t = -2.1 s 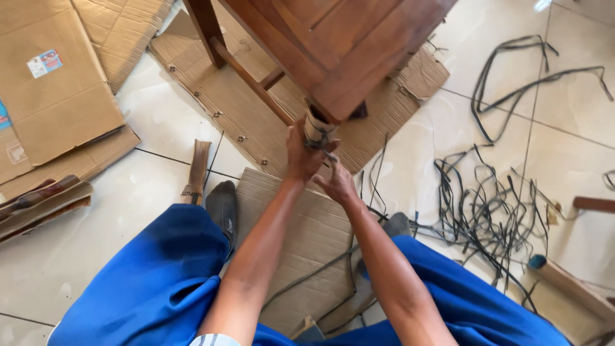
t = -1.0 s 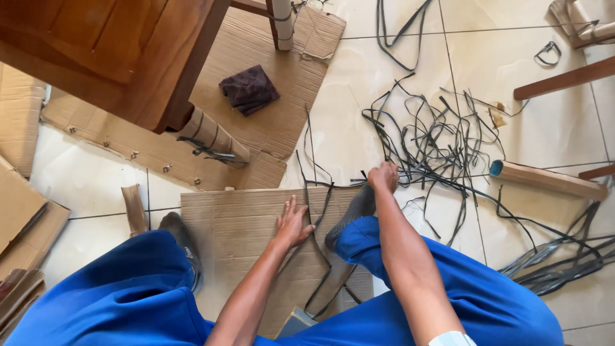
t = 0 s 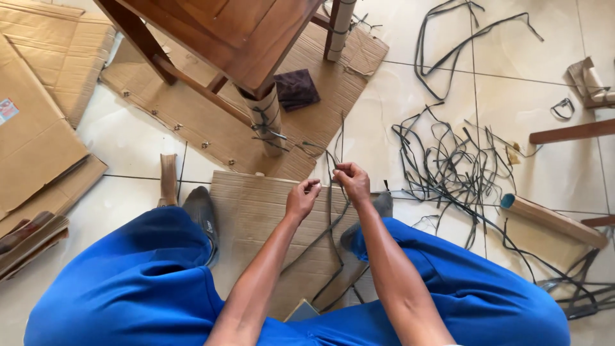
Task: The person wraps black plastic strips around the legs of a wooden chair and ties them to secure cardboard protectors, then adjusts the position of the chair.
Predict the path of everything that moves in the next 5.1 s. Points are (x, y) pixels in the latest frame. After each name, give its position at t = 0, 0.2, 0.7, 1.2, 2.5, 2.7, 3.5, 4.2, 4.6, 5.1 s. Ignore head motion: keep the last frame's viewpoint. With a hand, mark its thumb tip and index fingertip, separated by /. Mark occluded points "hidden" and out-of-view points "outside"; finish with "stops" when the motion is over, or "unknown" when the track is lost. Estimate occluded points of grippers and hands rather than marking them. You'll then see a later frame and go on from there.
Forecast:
short black plastic strip: (329, 158) (346, 157) (355, 160) stops
black plastic strip: hidden hidden (410, 161) (387, 141) (287, 154) (283, 164) (286, 171) (267, 144) (268, 147) (277, 154)
left hand: (319, 187)/(319, 181) (326, 196)/(323, 189) (333, 227)/(328, 211) (336, 227)/(330, 214) (248, 170)/(255, 167) (252, 172)/(258, 170) (254, 164)/(255, 165) (259, 142)/(250, 131) (264, 148)/(265, 148) (265, 160)/(266, 161)
right hand: (335, 172)/(337, 167) (352, 168)/(356, 163) (404, 167)/(407, 164) (389, 136)/(388, 132) (363, 204)/(367, 203) (378, 178)/(382, 175) (317, 162)/(321, 166) (291, 128)/(293, 132) (292, 135)/(293, 136) (297, 152)/(297, 154)

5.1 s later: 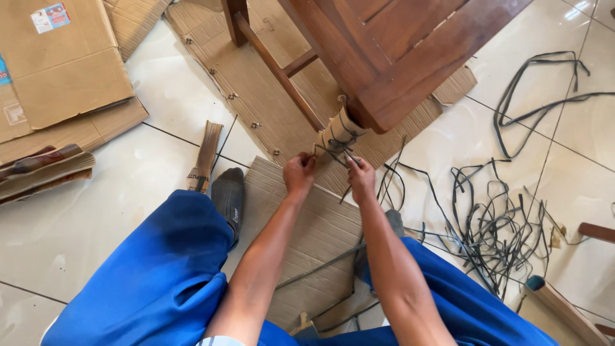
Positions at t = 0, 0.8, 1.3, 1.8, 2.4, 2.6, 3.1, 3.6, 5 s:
black plastic strip: (329, 154) (318, 172) (316, 175) (315, 178) (318, 168) (317, 168) (314, 165) stops
left hand: (316, 158)/(314, 158) (319, 164)/(314, 164) (320, 166)/(315, 167) (319, 172)/(316, 169) (316, 177)/(317, 170) (314, 175)/(314, 169) (315, 164)/(312, 163) stops
right hand: (348, 158)/(348, 160) (323, 175)/(321, 170) (312, 185)/(314, 181) (325, 184)/(323, 177) (320, 166)/(323, 167) (321, 169)/(322, 165) (318, 170)/(317, 167) (319, 166)/(319, 167) (321, 172)/(318, 167)

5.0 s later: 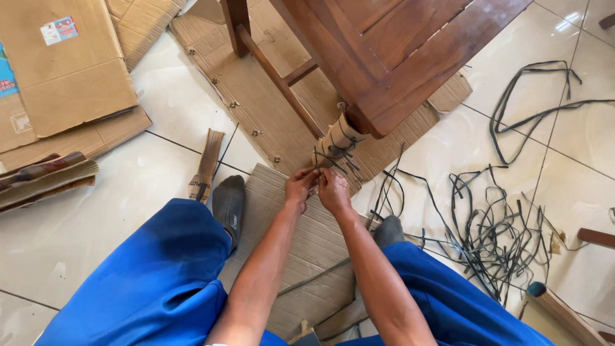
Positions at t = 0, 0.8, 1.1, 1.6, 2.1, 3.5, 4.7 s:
left hand: (316, 169)/(313, 168) (315, 182)/(315, 170) (311, 174)/(312, 173) (311, 167)/(313, 165) (310, 168)/(312, 166) (303, 157)/(312, 167) (316, 171)/(315, 170)
right hand: (321, 178)/(318, 173) (321, 178)/(317, 173) (322, 179)/(320, 173) (335, 174)/(338, 177) (336, 174)/(339, 178) (319, 175)/(317, 171) (320, 174)/(320, 170)

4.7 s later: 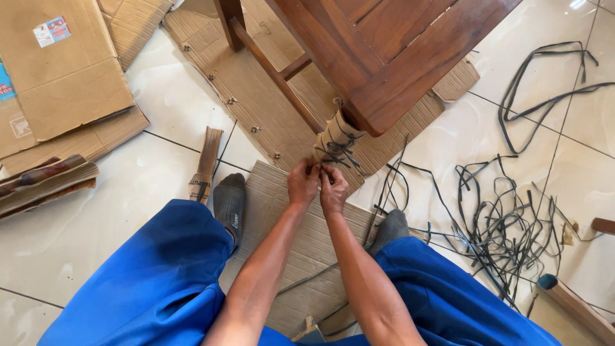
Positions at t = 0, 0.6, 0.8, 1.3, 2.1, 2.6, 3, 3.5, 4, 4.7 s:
wooden chair: (375, 48) (375, 48) (375, 48) (375, 48) (375, 48) (375, 48) (375, 48) outside outside outside
black plastic strip: (318, 165) (316, 165) (317, 164) (320, 167) (321, 173) (319, 170) (393, 136) stops
left hand: (318, 166)/(317, 165) (315, 168)/(313, 162) (318, 165)/(314, 163) (315, 158)/(313, 159) (325, 170)/(321, 170) (321, 165)/(319, 166) (298, 122)/(292, 118) (266, 3)/outside outside outside
right hand: (323, 169)/(323, 164) (320, 171)/(318, 166) (321, 171)/(319, 166) (328, 176)/(329, 175) (323, 185)/(324, 186) (320, 189)/(322, 192) (369, 162)/(370, 159) (419, 62)/(465, 55) (451, 45)/(434, 59) (548, 1)/outside

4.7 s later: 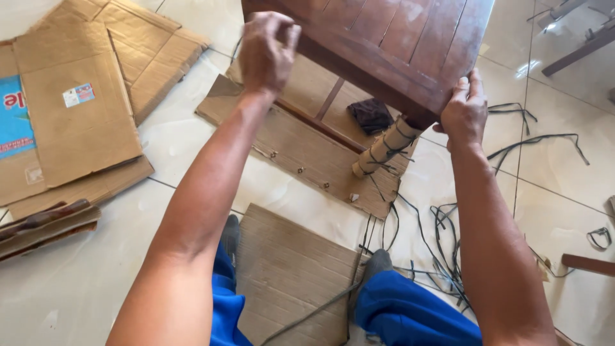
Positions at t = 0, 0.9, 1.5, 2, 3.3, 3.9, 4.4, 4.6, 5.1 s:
wooden chair: (389, 48) (373, 45) (369, 60) (366, 78) (352, 72) stops
narrow folded cardboard strip: hidden hidden hidden hidden (182, 203) (242, 199) (305, 185) (321, 192) (312, 167)
left hand: (293, 25)/(288, 27) (260, 13)/outside (254, 52)/(242, 33) (256, 71)/(239, 53) (190, 185)/(189, 187) (212, 159)/(219, 162) (273, 170)/(258, 156) (285, 184)/(295, 165) (279, 166)/(284, 162)
right hand: (466, 81)/(473, 68) (466, 85)/(472, 68) (479, 98)/(481, 78) (490, 116)/(487, 95) (316, 234)/(314, 234) (272, 226)/(280, 195) (349, 208)/(340, 188) (360, 206)/(350, 190) (340, 188)/(337, 173)

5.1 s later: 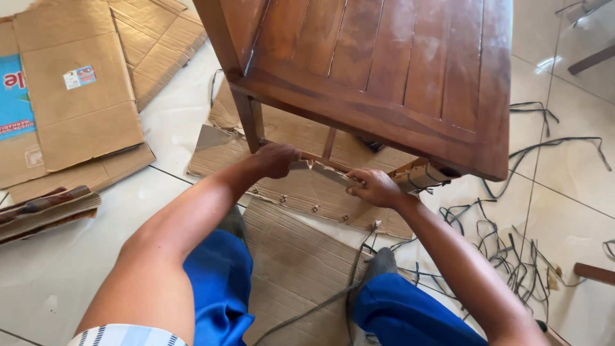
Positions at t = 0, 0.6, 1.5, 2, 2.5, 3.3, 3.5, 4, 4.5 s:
narrow folded cardboard strip: (322, 170) (322, 167) (321, 168) (325, 162) (329, 165) (331, 162) (332, 163) (322, 162) (322, 162)
black plastic strip: hidden hidden hidden hidden hidden hidden hidden (419, 195) (431, 222)
left hand: (287, 164)/(293, 160) (289, 166)/(292, 155) (288, 163)/(288, 161) (292, 159)/(292, 154) (294, 163)/(292, 158) (299, 166)/(294, 159) (302, 170)/(301, 147) (355, 199)/(364, 187) (353, 221)/(355, 219)
right hand: (349, 194)/(347, 177) (352, 189)/(354, 180) (357, 185)/(360, 169) (358, 180)/(361, 173) (361, 179)/(364, 175) (363, 178)/(368, 162) (362, 183)/(369, 154) (378, 217)/(380, 216) (421, 240)/(429, 235)

